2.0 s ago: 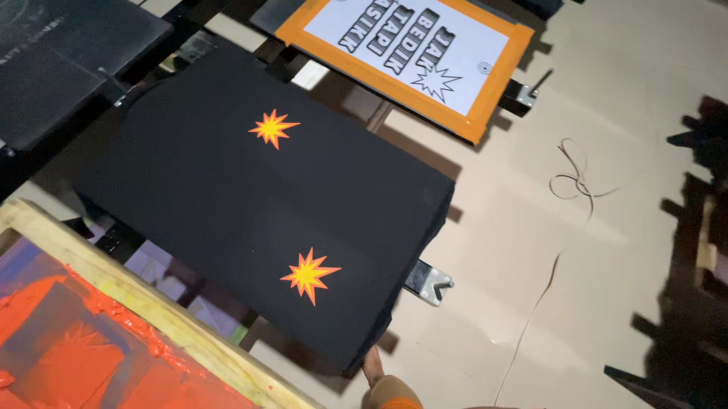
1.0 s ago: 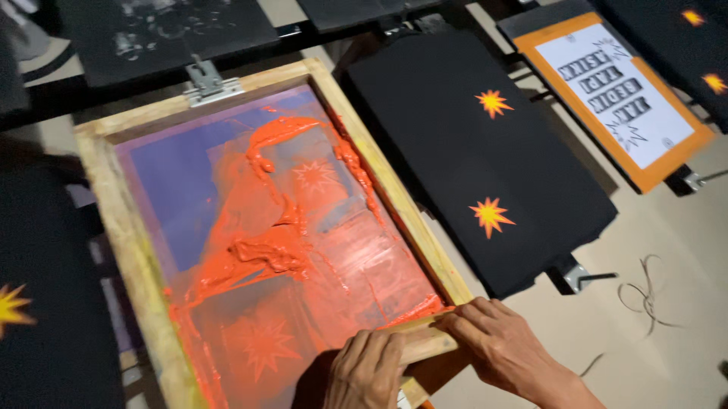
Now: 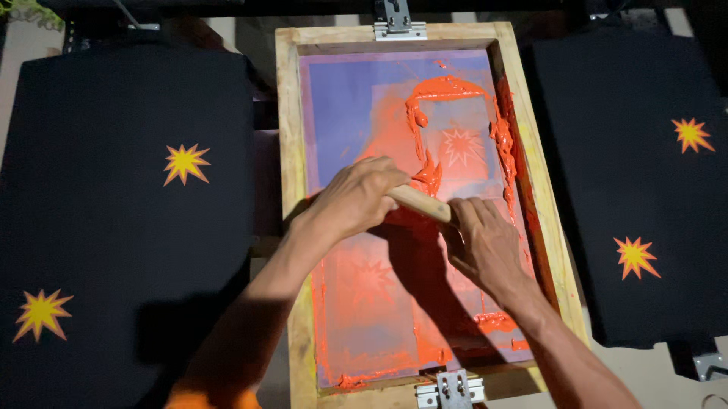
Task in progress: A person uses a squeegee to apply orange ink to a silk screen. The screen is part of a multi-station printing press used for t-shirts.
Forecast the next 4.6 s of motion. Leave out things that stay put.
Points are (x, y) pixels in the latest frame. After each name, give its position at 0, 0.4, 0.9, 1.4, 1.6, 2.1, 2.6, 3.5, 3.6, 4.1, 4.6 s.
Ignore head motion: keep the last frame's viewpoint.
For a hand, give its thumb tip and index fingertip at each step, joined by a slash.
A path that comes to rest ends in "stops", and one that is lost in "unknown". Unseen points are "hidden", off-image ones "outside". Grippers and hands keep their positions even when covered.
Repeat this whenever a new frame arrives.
wooden squeegee: (419, 208) (433, 219) (375, 234) (366, 238) (362, 239) (365, 254) (379, 341) (374, 346) (376, 359) (363, 271) (363, 234)
left hand: (396, 211)/(405, 197) (412, 218)/(419, 209) (350, 252)/(355, 242) (344, 254)/(344, 242) (340, 255)/(340, 243) (341, 267)/(342, 258) (354, 360)/(353, 348) (343, 365)/(353, 347) (349, 381)/(362, 356) (338, 285)/(344, 277) (343, 247)/(342, 235)
right hand: (449, 231)/(450, 216) (461, 257)/(463, 236) (410, 248)/(412, 240) (395, 246)/(398, 239) (391, 248)/(393, 241) (397, 271)/(392, 256) (404, 374)/(407, 341) (405, 348)/(398, 346) (426, 401)/(409, 363) (387, 289)/(380, 276) (394, 246)/(393, 235)

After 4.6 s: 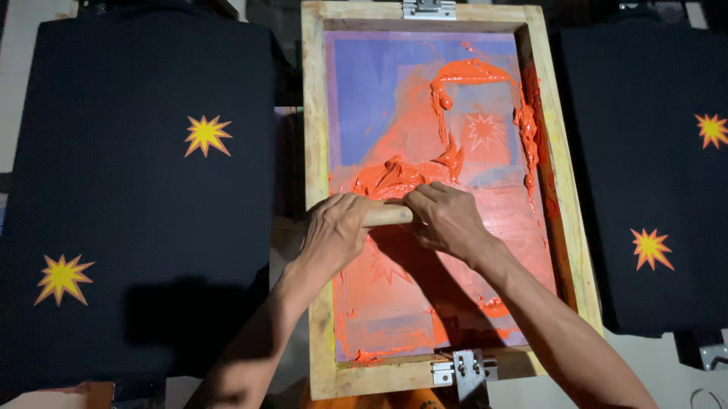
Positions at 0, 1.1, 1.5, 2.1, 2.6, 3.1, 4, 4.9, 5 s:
wooden squeegee: (388, 216) (391, 250) (389, 224) (398, 328) (389, 249) (390, 214) (422, 310) (494, 91) (494, 94)
left hand: (368, 228)/(369, 216) (370, 261)/(377, 253) (363, 234)/(372, 222) (366, 346)/(378, 334) (370, 259)/(375, 254) (367, 227)/(374, 215) (400, 333)/(395, 317) (475, 109)/(480, 96) (477, 108)/(484, 97)
right hand: (417, 230)/(418, 218) (412, 267)/(406, 259) (416, 243)/(416, 227) (424, 323)/(428, 330) (408, 261)/(406, 258) (411, 232)/(419, 216) (443, 331)/(455, 320) (512, 112)/(521, 99) (512, 119)/(521, 101)

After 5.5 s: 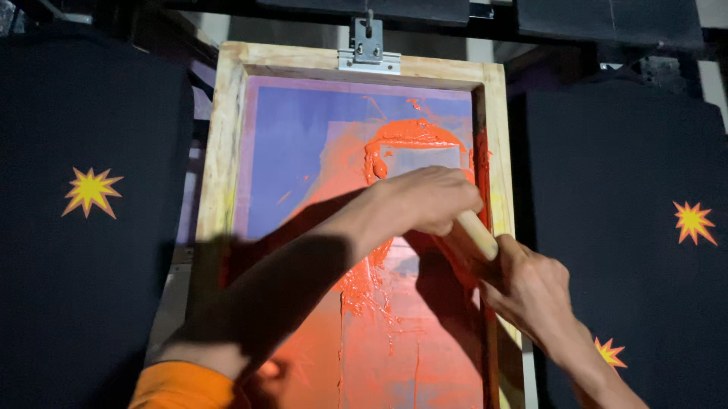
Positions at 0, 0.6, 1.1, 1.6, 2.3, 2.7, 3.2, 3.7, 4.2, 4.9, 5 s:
wooden squeegee: (472, 235) (425, 149) (438, 131) (423, 139) (434, 151) (431, 227) (441, 199) (433, 191) (434, 165) (442, 197) (433, 167)
left hand: (440, 219)/(455, 226) (399, 158)/(403, 150) (413, 137)/(420, 132) (400, 155)/(403, 141) (410, 167)/(414, 152) (400, 238)/(409, 228) (408, 216)/(413, 207) (397, 202)/(414, 191) (408, 180)/(413, 167) (408, 212)/(417, 202) (402, 181)/(412, 169)
right hand: (487, 284)/(505, 272) (445, 164)/(454, 158) (471, 173)/(473, 140) (454, 171)/(457, 149) (443, 171)/(459, 155) (451, 236)/(462, 233) (461, 227)/(479, 210) (456, 207)/(462, 201) (439, 185)/(464, 169) (455, 224)/(472, 204) (448, 193)/(460, 179)

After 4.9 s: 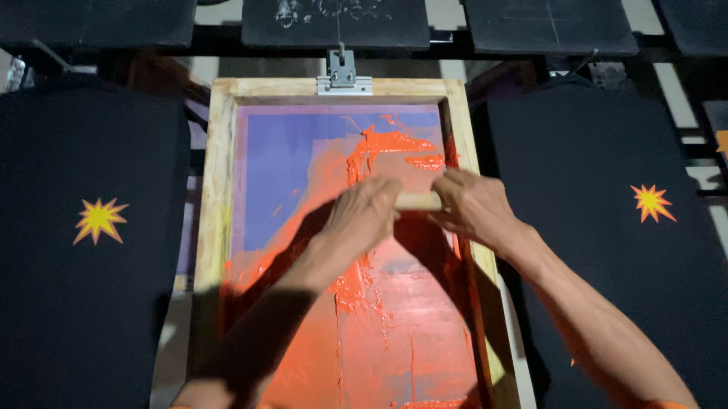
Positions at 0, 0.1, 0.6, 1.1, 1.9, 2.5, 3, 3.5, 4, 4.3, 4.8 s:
wooden squeegee: (417, 201) (407, 177) (409, 174) (408, 190) (402, 176) (405, 165) (417, 265) (401, 178) (406, 162) (407, 162) (416, 267)
left hand: (389, 218)/(395, 208) (381, 192)/(389, 180) (380, 186)/(389, 177) (383, 207)/(387, 197) (377, 196)/(385, 187) (383, 181)/(386, 169) (391, 283)/(394, 274) (377, 198)/(386, 188) (381, 178)/(388, 167) (387, 179)/(389, 169) (392, 286)/(395, 274)
right hand: (433, 225)/(445, 205) (424, 199)/(432, 185) (429, 200)/(438, 183) (415, 209)/(436, 192) (421, 200)/(427, 189) (411, 183)/(433, 167) (426, 289)/(442, 266) (419, 201)/(427, 192) (419, 180)/(435, 169) (413, 179)/(430, 163) (427, 285)/(439, 266)

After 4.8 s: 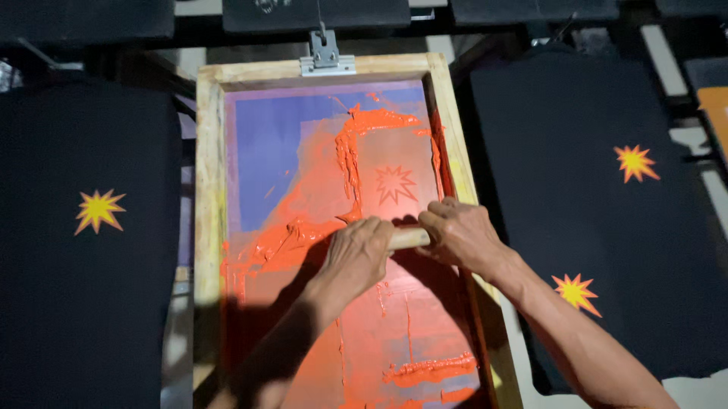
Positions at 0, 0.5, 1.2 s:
wooden squeegee: (407, 237) (406, 251) (427, 308)
left hand: (385, 256)/(387, 245) (337, 314)/(319, 286) outside
right hand: (419, 254)/(430, 235) (425, 269)/(417, 257) (457, 322)/(442, 305)

